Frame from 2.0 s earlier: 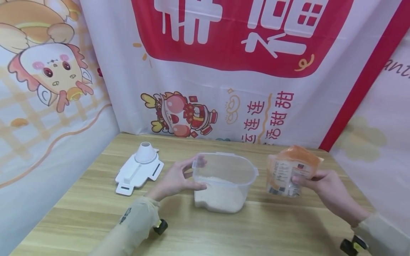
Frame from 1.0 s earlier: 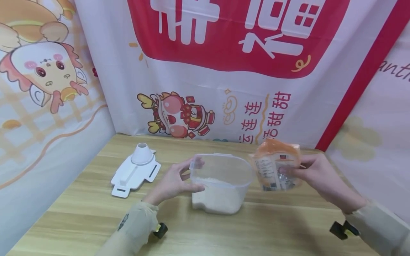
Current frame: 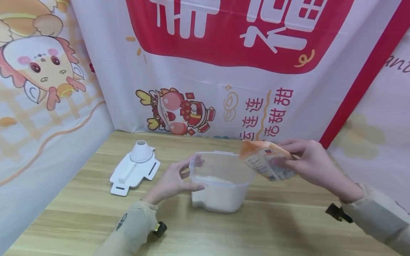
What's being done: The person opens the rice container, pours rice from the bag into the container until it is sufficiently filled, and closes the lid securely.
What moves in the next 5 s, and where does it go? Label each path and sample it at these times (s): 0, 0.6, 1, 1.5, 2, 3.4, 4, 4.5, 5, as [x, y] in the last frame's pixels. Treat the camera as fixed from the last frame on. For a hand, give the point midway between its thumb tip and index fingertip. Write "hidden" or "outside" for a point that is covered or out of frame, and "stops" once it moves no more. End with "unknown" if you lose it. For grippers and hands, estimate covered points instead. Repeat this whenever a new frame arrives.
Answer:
orange and clear rice bag: [268, 160] [256, 161] [250, 162] [247, 163] [242, 164] [232, 171] stops
right hand: [266, 157] [258, 158] [253, 157] [251, 159] [246, 163] [239, 168] stops

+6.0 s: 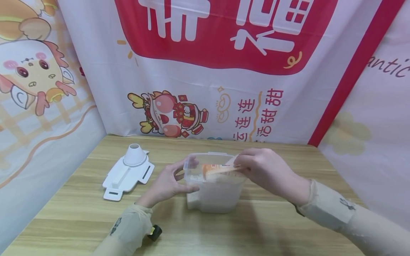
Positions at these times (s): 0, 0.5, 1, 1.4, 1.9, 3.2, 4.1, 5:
right hand: [232, 168] [228, 170] [233, 171] [228, 169] [227, 165] [225, 158] [220, 161] [221, 165]

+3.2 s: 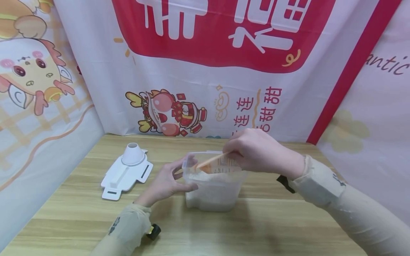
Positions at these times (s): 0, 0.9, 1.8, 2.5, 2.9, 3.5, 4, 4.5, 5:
orange and clear rice bag: [220, 164] [217, 165] [216, 167] [216, 167] [221, 165] [226, 164] stops
right hand: [223, 157] [218, 159] [219, 163] [223, 164] [226, 161] [232, 161] stops

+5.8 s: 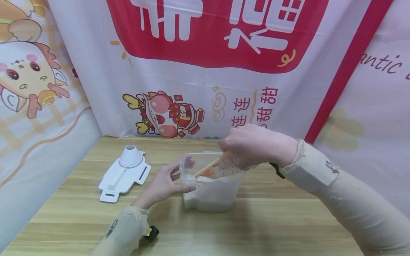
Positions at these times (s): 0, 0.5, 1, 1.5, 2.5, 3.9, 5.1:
orange and clear rice bag: [223, 166] [221, 167] [223, 165] [222, 163] [231, 155] [263, 157] [305, 164]
right hand: [229, 162] [226, 163] [228, 161] [227, 161] [236, 157] [264, 165] [301, 173]

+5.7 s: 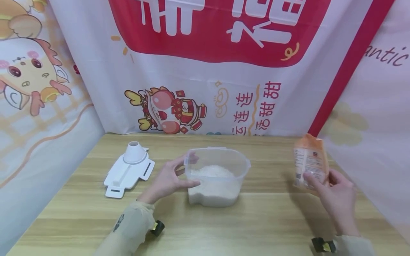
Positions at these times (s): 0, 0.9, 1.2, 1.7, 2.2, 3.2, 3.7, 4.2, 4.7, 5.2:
orange and clear rice bag: [311, 163] [309, 171] [312, 169] [307, 165] [289, 156] [304, 172] [298, 172] stops
right hand: [307, 171] [315, 179] [316, 179] [305, 176] [289, 169] [268, 162] [251, 166] [243, 172] [239, 173] [236, 175]

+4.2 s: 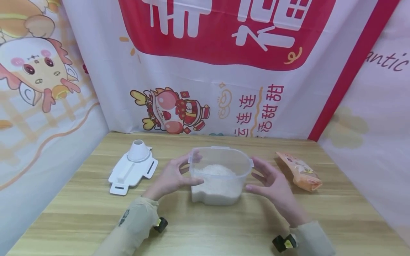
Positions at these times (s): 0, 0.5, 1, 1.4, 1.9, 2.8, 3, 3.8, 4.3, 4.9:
left hand: [199, 165] [199, 165] [199, 164] [199, 164] [200, 165] [190, 166] [175, 161] [131, 158] [128, 164] [129, 162]
right hand: [247, 171] [242, 172] [240, 175] [238, 175] [235, 174] stops

